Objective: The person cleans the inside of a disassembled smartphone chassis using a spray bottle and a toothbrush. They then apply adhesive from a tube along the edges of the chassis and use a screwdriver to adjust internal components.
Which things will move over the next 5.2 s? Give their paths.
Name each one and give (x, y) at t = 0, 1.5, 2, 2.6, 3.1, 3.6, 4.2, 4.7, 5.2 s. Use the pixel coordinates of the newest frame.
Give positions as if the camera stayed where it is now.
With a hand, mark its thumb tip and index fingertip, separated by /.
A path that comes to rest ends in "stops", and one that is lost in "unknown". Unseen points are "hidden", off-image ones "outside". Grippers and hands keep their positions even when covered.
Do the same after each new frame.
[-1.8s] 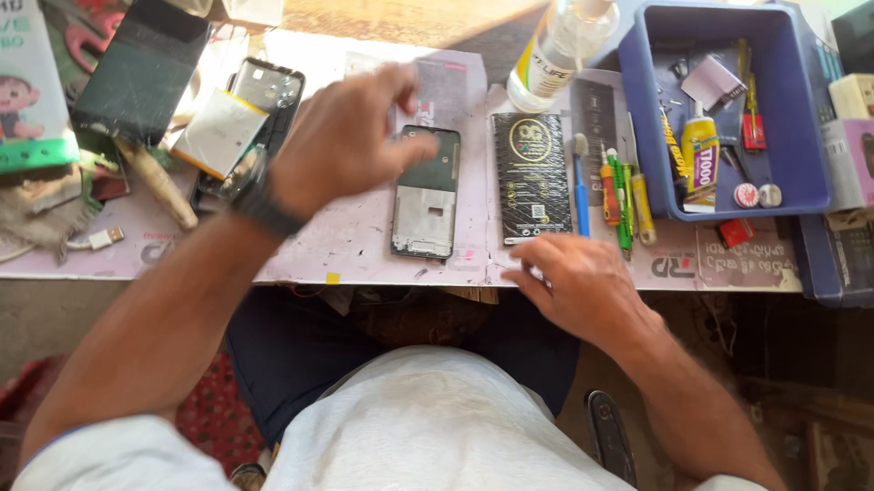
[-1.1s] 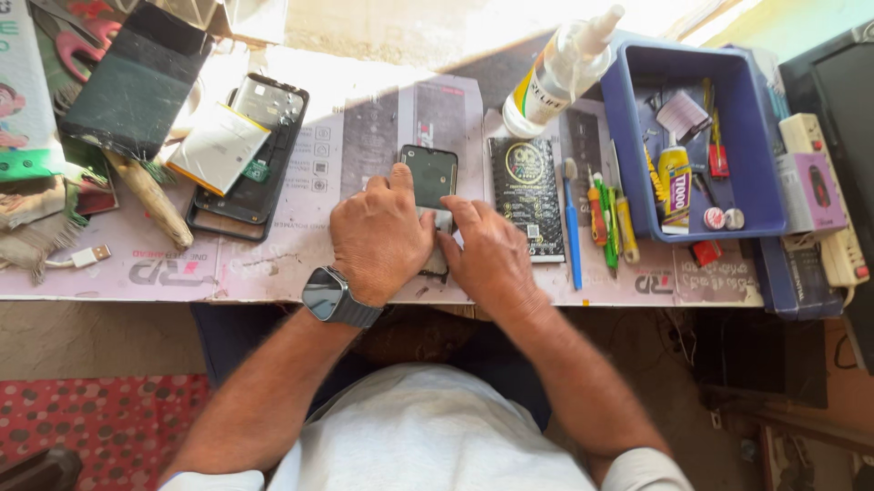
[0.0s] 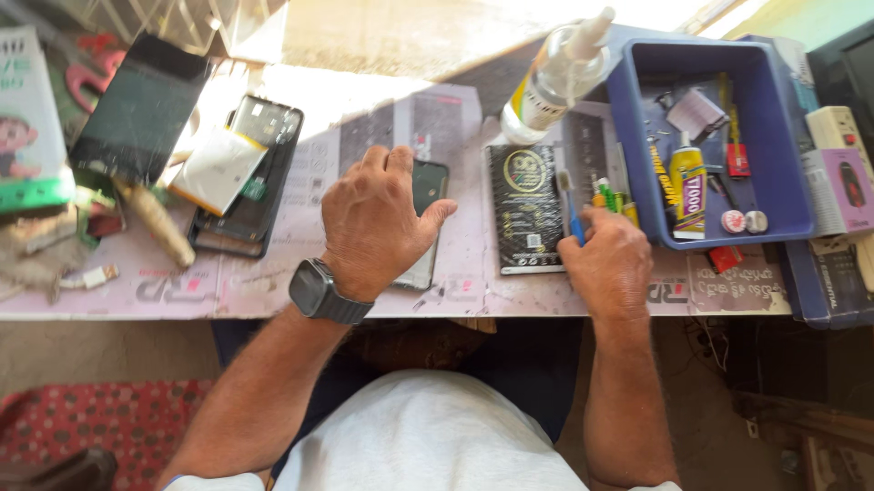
clear spray bottle: (552, 85) (587, 184) (542, 284) (562, 283) (547, 283) (517, 288) (491, 281) (489, 245) (425, 141)
open smartphone chassis: (421, 225) (394, 218) (394, 218) (412, 218) (317, 185) (324, 211) (331, 214) (343, 210) (327, 245)
blue toothbrush: (574, 222) hidden (536, 221) stops
left hand: (455, 208)/(407, 162) (509, 305)/(486, 185) (446, 277)/(396, 230) (419, 200)/(398, 184) (308, 167)/(372, 175) (318, 194)/(390, 196) (332, 191)/(396, 201) (346, 174)/(408, 181) (282, 208)/(361, 196)
right hand: (571, 237)/(584, 213) (550, 229)/(606, 126) (535, 305)/(587, 204) (552, 304)/(622, 223) (537, 305)/(588, 228) (513, 314)/(539, 240) (469, 308)/(509, 244) (455, 274)/(504, 208) (463, 195)/(491, 146)

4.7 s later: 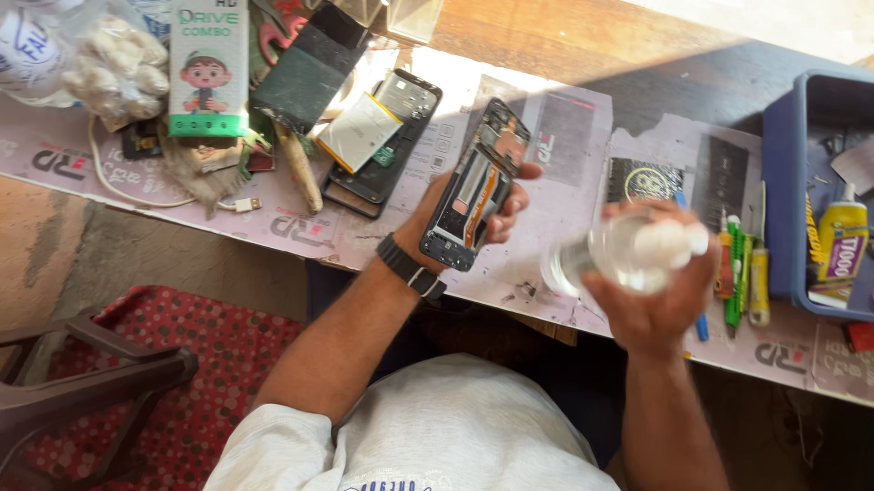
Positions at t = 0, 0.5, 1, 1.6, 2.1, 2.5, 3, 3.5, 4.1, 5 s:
clear spray bottle: (621, 255) (568, 143) stops
open smartphone chassis: (475, 185) (463, 215) (480, 263) (475, 273) (471, 277) (468, 275) (476, 270) (480, 262) (476, 257) (469, 247)
blue toothbrush: (695, 280) (695, 280) (693, 231) (617, 241) (659, 235) (638, 241) (490, 259) (459, 298) (456, 317) (477, 332)
left hand: (487, 153)/(540, 173) (435, 170)/(498, 177) (468, 241)/(526, 236) (468, 257)/(509, 207) (469, 253)/(507, 207) (453, 219)/(508, 206) (453, 202)/(521, 212) (462, 189)/(528, 193) (454, 184)/(521, 184) (441, 179)/(510, 176)
right hand: (580, 274)/(652, 222) (592, 200)/(640, 157) (688, 250)/(703, 252) (625, 268)/(631, 238) (676, 255)/(683, 238) (654, 266)/(664, 240) (538, 295)/(511, 277) (518, 314)/(496, 294) (513, 329)/(491, 313) (531, 340)/(512, 324)

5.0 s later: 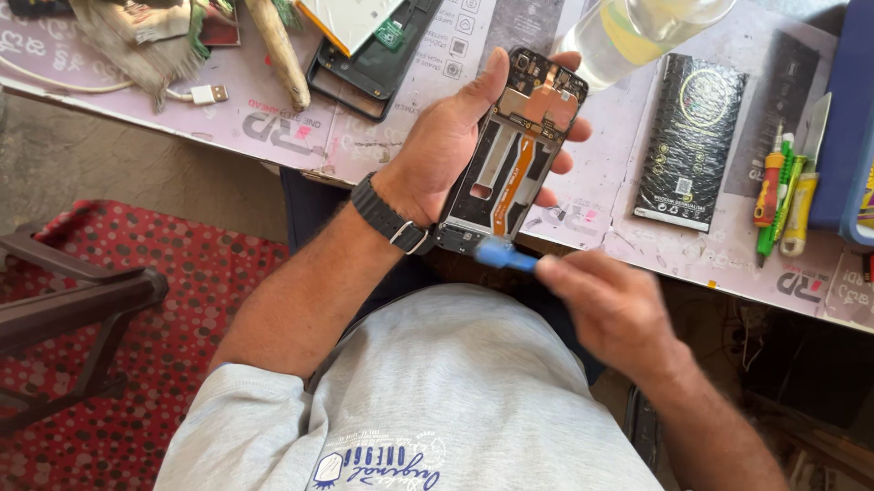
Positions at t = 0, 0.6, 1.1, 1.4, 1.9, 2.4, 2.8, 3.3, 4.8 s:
open smartphone chassis: (511, 154) (512, 149) (512, 166) (505, 158) (501, 153) (513, 174) (523, 188) (508, 180) (498, 173)
blue toothbrush: (530, 263) (536, 249) (575, 202) (663, 219) (724, 197) (720, 205) stops
left hand: (483, 55)/(568, 61) (486, 49)/(571, 51) (493, 61)/(574, 72) (479, 56)/(564, 62) (467, 57)/(550, 58) (471, 121)/(557, 91) (483, 156)/(568, 129) (452, 132)/(546, 88) (434, 105)/(526, 77)
right hand: (561, 269)/(546, 250) (555, 263)/(542, 244) (600, 227)/(592, 205) (673, 229)/(680, 213) (684, 186)/(722, 169) (497, 273)/(519, 240) (491, 263)/(504, 239) (509, 264)/(538, 229) (534, 259)/(526, 261)

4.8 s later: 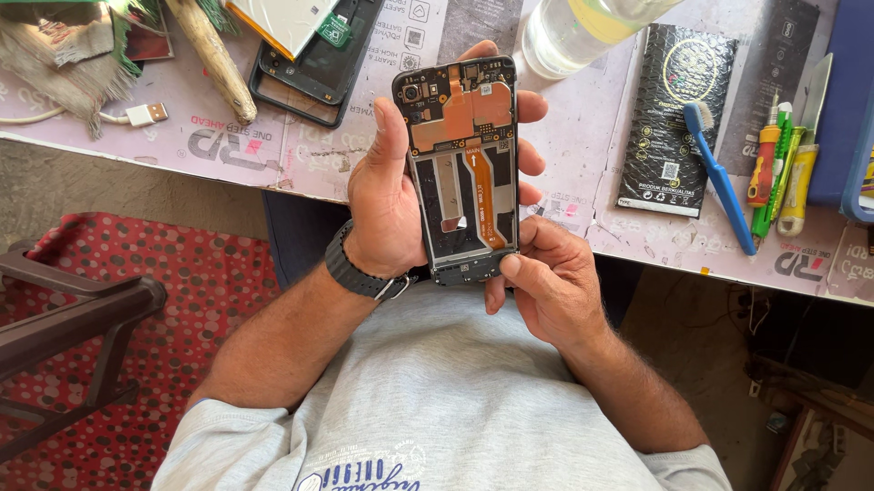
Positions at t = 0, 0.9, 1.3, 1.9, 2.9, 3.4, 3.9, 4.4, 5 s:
open smartphone chassis: (462, 170) (468, 173) (471, 177) (481, 191) (442, 160) (451, 132) (462, 131) (461, 107) (461, 107)
yellow and black Maxo Bond tube: hidden hidden hidden hidden hidden outside (857, 122) outside (682, 236)
small black tube cap: hidden hidden hidden hidden hidden hidden hidden outside (614, 200)
left hand: (372, 106)/(484, 60) (377, 103)/(495, 66) (394, 94)/(517, 103) (400, 176)/(532, 128) (441, 153)/(445, 79) (468, 119)/(451, 46) (464, 123)/(460, 58) (573, 195)/(559, 184) (614, 209)/(617, 192)
right hand: (512, 259)/(504, 261) (514, 271)/(505, 259) (510, 286)/(502, 267) (511, 267)/(506, 255) (539, 275)/(551, 242) outside (831, 155)/(873, 129) outside (661, 234)/(672, 196)

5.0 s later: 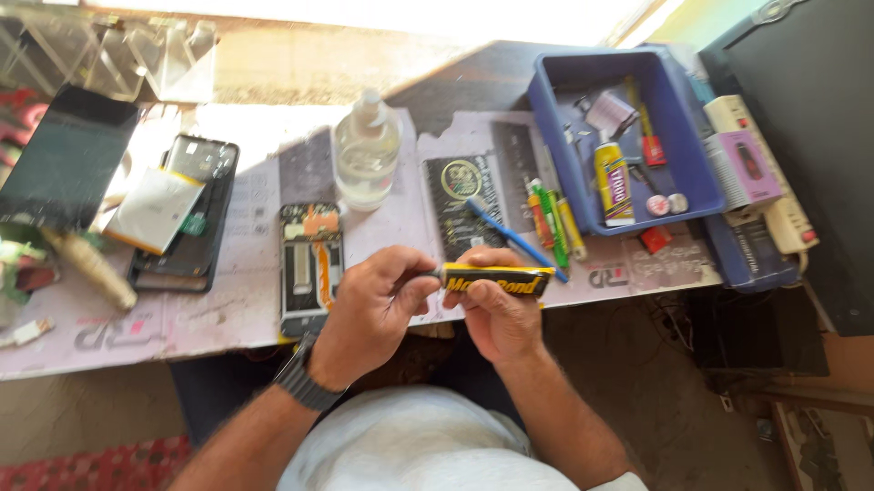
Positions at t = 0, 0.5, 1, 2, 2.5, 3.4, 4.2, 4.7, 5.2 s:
open smartphone chassis: (311, 270) (311, 270) (311, 270) (311, 270) (311, 270) (300, 278) (319, 268) (320, 262) (332, 250)
yellow and black Maxo Bond tube: (497, 282) (487, 293) (488, 291) (493, 267) (526, 274) (467, 276) (396, 267) (405, 281) (595, 227)
small black tube cap: (436, 276) hidden hidden hidden (450, 275) hidden (460, 267) stops
left hand: (433, 282)/(432, 270) (435, 269)/(424, 292) (500, 275)/(451, 270) (494, 244)/(488, 231) (443, 269)/(460, 269) (336, 312)/(316, 274) (306, 260)/(282, 241) (303, 256)/(292, 240) (308, 265)/(289, 210)
right hand: (482, 287)/(478, 258) (531, 319)/(486, 270) (492, 313)/(482, 268) (480, 291)/(491, 252) (511, 299)/(521, 259) (464, 301)/(456, 260) (390, 292)/(377, 263) (403, 308)/(391, 277) (570, 236)/(590, 228)

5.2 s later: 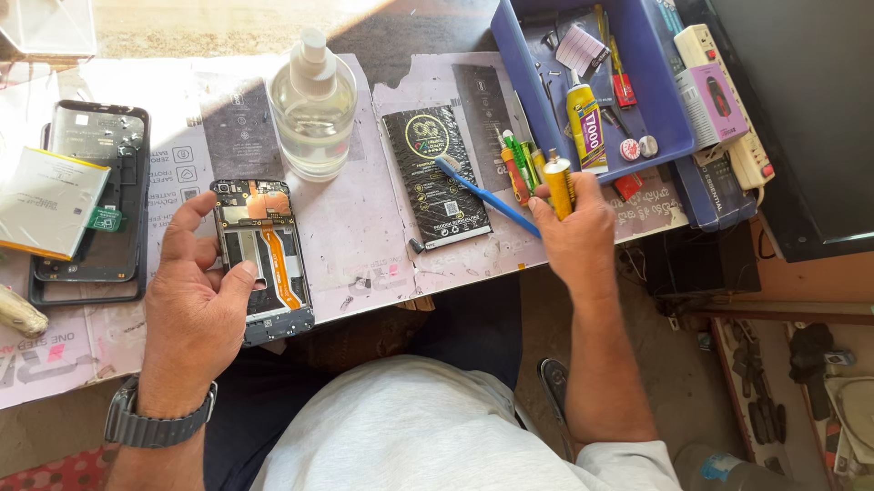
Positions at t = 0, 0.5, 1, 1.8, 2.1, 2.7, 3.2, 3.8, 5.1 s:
open smartphone chassis: (262, 261) (265, 244) (266, 258) (277, 250) (267, 253) (253, 255) (277, 249) (296, 227) (275, 239)
yellow and black Maxo Bond tube: (560, 188) (536, 184) (529, 200) (510, 200) (431, 212) stops
green utility knife: (520, 161) (520, 161) (503, 174) (485, 192) (485, 180) (496, 195) stops
left hand: (247, 267)/(213, 206) (271, 269)/(254, 221) (282, 282)/(272, 232) (274, 271)/(250, 244) (271, 270)/(246, 249) (265, 270)/(240, 255) (285, 264)/(260, 251) (298, 257)/(277, 244) (276, 268)/(246, 239)
right hand: (534, 200)/(555, 190) (531, 202)/(554, 186) (520, 214)/(543, 206) (490, 208)/(516, 204) (427, 228)/(430, 198) (503, 240)/(533, 184) (450, 273)/(460, 232) (376, 244)/(377, 211) (495, 260)/(505, 246)

